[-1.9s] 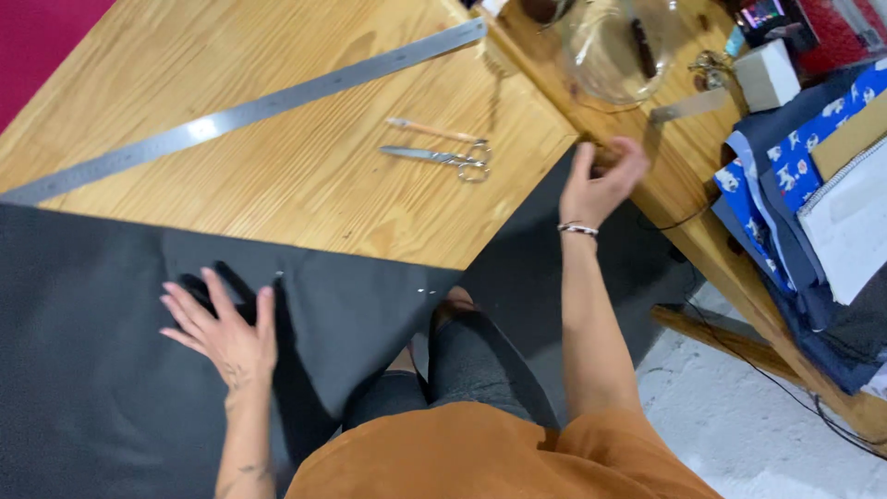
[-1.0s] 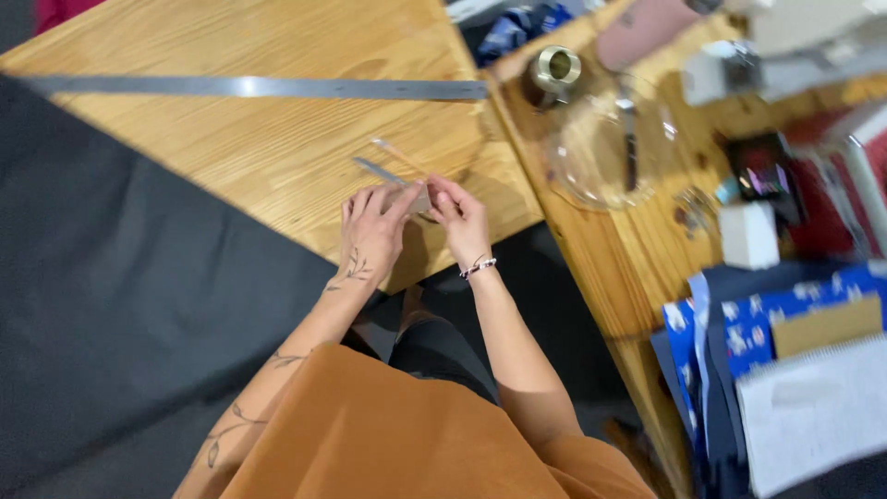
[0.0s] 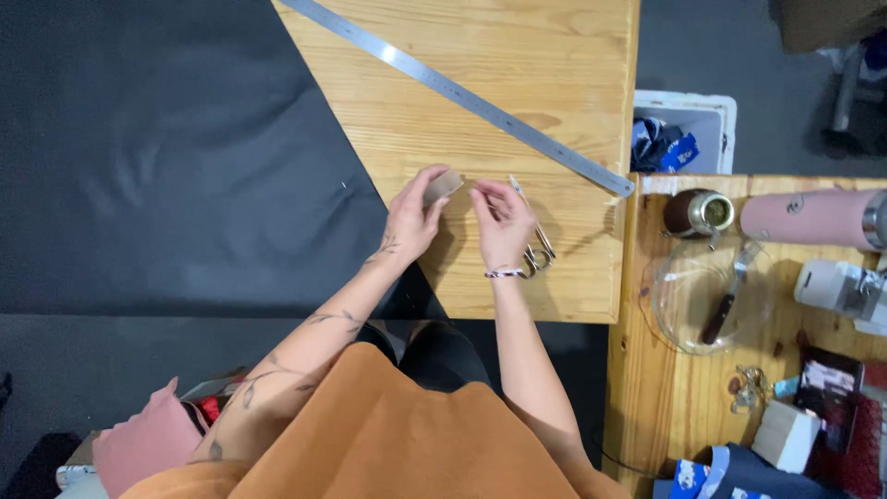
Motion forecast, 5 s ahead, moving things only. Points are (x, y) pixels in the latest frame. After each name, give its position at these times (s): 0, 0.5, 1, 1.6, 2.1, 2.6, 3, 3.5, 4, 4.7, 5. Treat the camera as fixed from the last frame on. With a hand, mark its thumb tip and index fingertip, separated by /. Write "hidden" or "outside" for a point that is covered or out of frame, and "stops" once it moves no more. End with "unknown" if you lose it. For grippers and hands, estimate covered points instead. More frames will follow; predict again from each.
small translucent pin box: (443, 186) (432, 140) (419, 138) (426, 141) (426, 141) (426, 141) (426, 141) (426, 141) (426, 141) (687, 409) (700, 416)
black fabric sheet: (152, 152) (152, 152) (152, 152) (152, 152) (152, 152) (162, 138) (181, 151) (190, 153) (237, 124) stops
left hand: (445, 199)/(446, 165) (436, 153)/(434, 119) (413, 148)/(420, 119) (364, 130)/(362, 90) (209, 18)/(208, 5) (216, 0)/outside outside (215, 7)/outside (234, 84)/(198, 27) (357, 204)/(329, 116) (400, 195)/(379, 108)
right hand: (473, 193)/(481, 182) (475, 195)/(484, 188) (421, 138)/(424, 125) (386, 165)/(380, 155) (251, 21)/(254, 21) (264, 25)/(265, 23) (256, 17)/(257, 16) outside (386, 136)/(442, 119) (671, 386)/(687, 409) (676, 391)/(705, 426)

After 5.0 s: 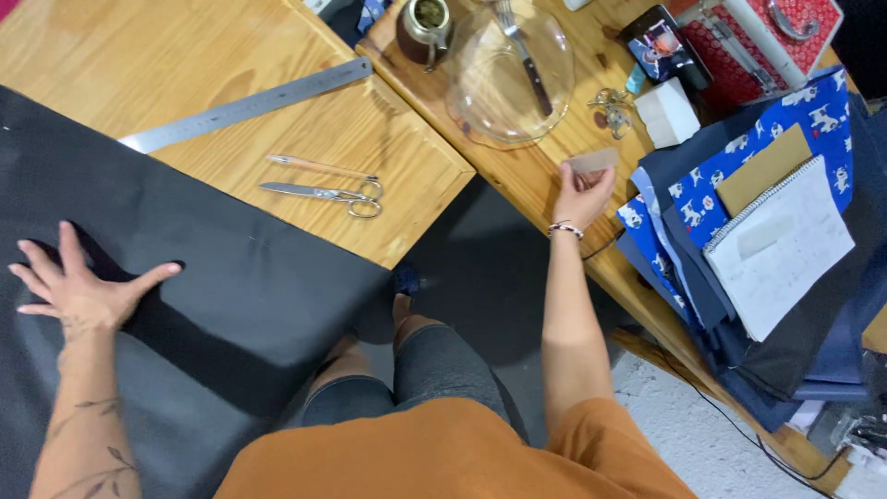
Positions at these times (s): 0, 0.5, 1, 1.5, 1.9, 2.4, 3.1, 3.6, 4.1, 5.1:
mate gourd with metal straw: (424, 26) (424, 26) (424, 26) (424, 26) (409, 27) (391, 105) (181, 300) (73, 438) (82, 478) (81, 482)
pink thermos: outside outside outside outside outside outside (337, 102) (264, 208) (277, 247) (268, 251)
left hand: (172, 269)/(59, 223) (179, 318)/(73, 369) (143, 354)/(29, 394) (394, 156)/(294, 69) (443, 59)/outside (432, 123)/(372, 69) (260, 337)/(116, 257) (153, 474)/outside outside outside
right hand: (562, 162)/(604, 163) (267, 153)/(267, 91) (262, 148)/(250, 97) (490, 61)/(491, 60) outside outside (279, 167)/(297, 64) (96, 348)/outside (84, 441)/outside (63, 464)/outside

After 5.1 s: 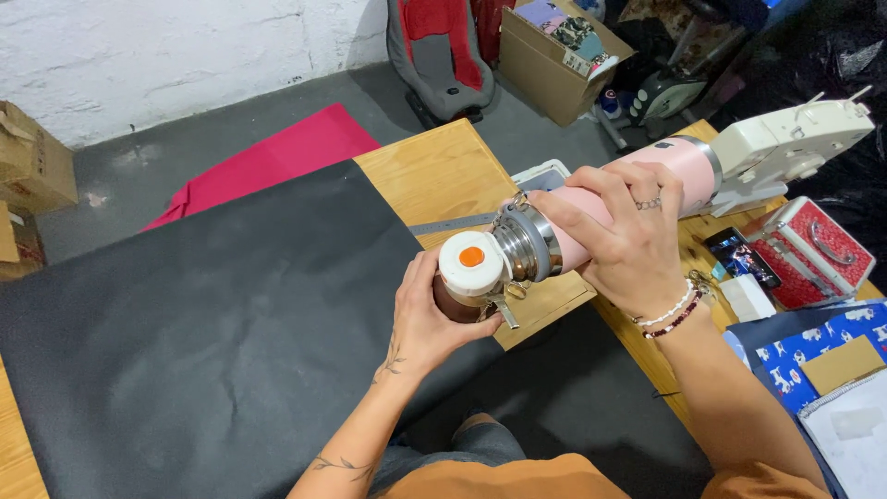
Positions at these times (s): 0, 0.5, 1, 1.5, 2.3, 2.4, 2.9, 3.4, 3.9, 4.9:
mate gourd with metal straw: (463, 294) (463, 293) (464, 295) (474, 292) (671, 389) (678, 394) (690, 408) (708, 394) (701, 404) (541, 348)
pink thermos: (589, 218) (590, 219) (590, 223) (561, 260) (589, 383) (588, 381) (581, 367) (587, 354) (587, 350) (645, 336)
left hand: (498, 319)/(459, 250) (497, 320)/(458, 251) (496, 323)/(458, 255) (502, 331)/(469, 258) (621, 392)/(636, 390) (631, 390)/(649, 403) (635, 407)/(660, 418) (639, 371)/(664, 407) (624, 395)/(661, 421) (553, 402)/(527, 311)
right hand: (569, 219)/(530, 194) (569, 221)/(531, 195) (563, 233)/(535, 200) (527, 285)/(554, 217) (626, 383)/(579, 351) (626, 384)/(584, 349) (601, 373)/(585, 337) (540, 353)/(574, 328) (538, 351)/(578, 330) (598, 350)/(672, 302)

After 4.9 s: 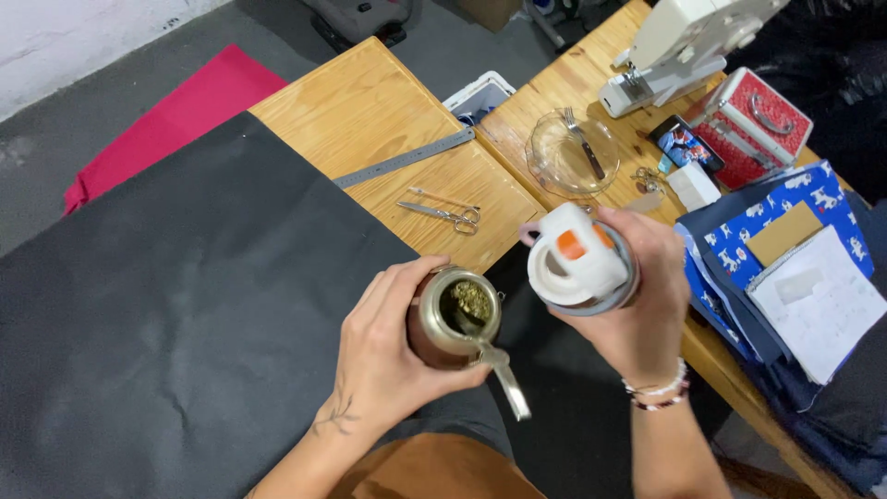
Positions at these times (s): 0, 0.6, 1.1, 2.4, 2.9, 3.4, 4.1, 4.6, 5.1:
mate gourd with metal straw: (455, 317) (454, 310) (456, 306) (456, 301) (464, 291) (485, 334) (622, 469) (603, 475) (600, 477)
pink thermos: (582, 266) (620, 241) (636, 222) (645, 212) (588, 238) (591, 296) (597, 345) (580, 334) (537, 271)
left hand: (495, 357)/(448, 266) (499, 338)/(448, 247) (498, 329)/(446, 239) (500, 324)/(444, 236) (508, 325)/(453, 237) (532, 391)/(483, 271) (616, 407)/(634, 401) (586, 397)/(617, 406) (598, 419)/(614, 416)
right hand: (540, 286)/(609, 220) (579, 236)/(569, 194) (585, 214)/(560, 182) (592, 212)/(559, 175) (553, 248)/(575, 179) (598, 297)/(592, 255) (560, 336)/(635, 321) (537, 326)/(604, 297) (502, 280)/(557, 250)

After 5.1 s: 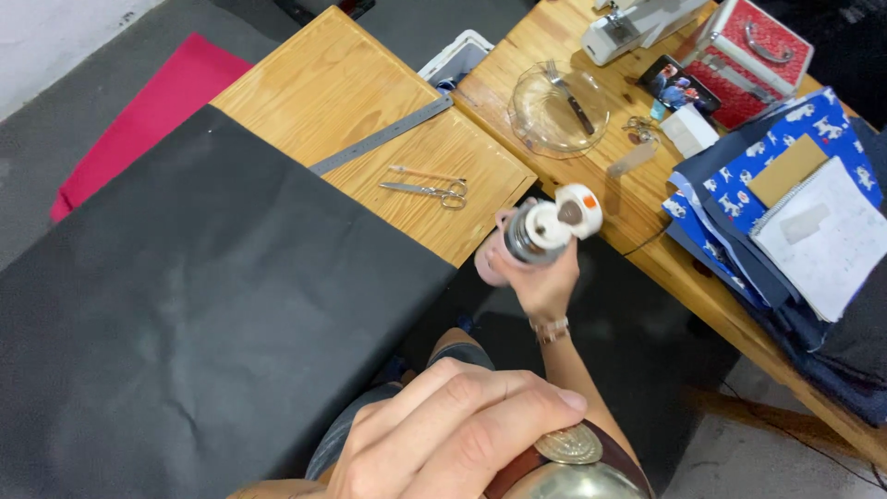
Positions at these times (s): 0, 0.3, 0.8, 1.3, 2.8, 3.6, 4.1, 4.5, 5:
mate gourd with metal straw: (571, 470) (539, 476) (522, 469) (543, 442) (410, 328) (388, 80) (422, 66) (385, 80) (343, 70)
pink thermos: (524, 240) (507, 172) (512, 151) (509, 152) (511, 153) (535, 42) (564, 16) stops
left hand: (566, 407)/(586, 400) (521, 411)/(545, 405) (491, 406)/(514, 392) (519, 373)/(541, 365) (469, 373)/(399, 253) (426, 89)/(374, 45) (453, 75)/(410, 36) (412, 85)/(369, 55) (369, 76)/(326, 51)
right hand: (488, 253)/(542, 215) (477, 168)/(524, 148) (477, 157)/(543, 133) (494, 141)/(548, 105) (480, 164)/(544, 128) (512, 31)/outside (546, 1)/outside (543, 13)/outside (534, 62)/(560, 41)

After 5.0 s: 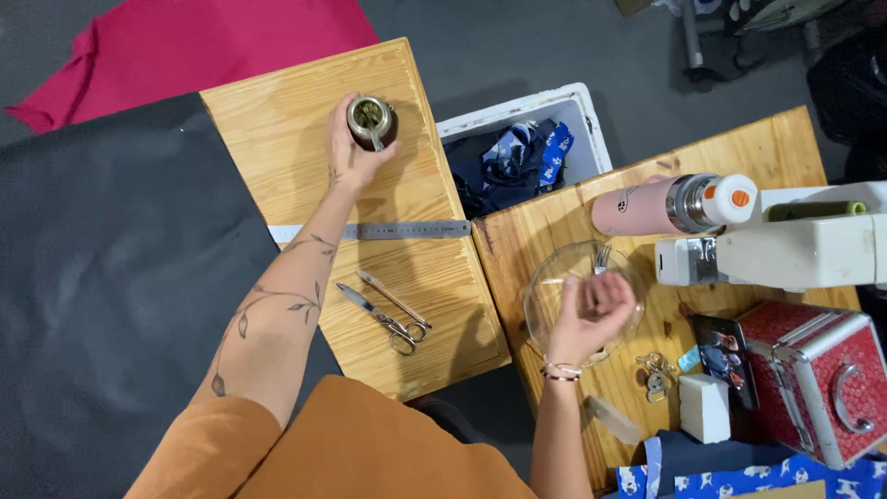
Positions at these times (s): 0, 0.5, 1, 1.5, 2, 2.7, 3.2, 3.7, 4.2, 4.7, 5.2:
black fabric sheet: (104, 305) (104, 305) (104, 305) (104, 305) (104, 305) (162, 396) (189, 425) (219, 428) (224, 427) (234, 426) (236, 432)
metal scissors: (387, 322) (387, 322) (387, 322) (387, 322) (387, 322) (386, 343) (381, 395) (354, 497) outside outside outside
left hand: (395, 146)/(355, 97) (334, 236)/(272, 190) (122, 388)/(41, 381) (69, 310)/outside (245, 454)/(245, 455) (308, 441)/(323, 421) (338, 473)/(326, 459) (347, 487)/(345, 484) (354, 490)/(349, 482) (357, 486)/(355, 476) (356, 490)/(353, 485)
right hand: (570, 275)/(613, 273) (435, 314)/(437, 304) (378, 340)/(378, 331) (415, 337)/(418, 319) (428, 319)/(427, 309) (414, 359)/(411, 347) (403, 412)/(411, 412) outside outside outside outside

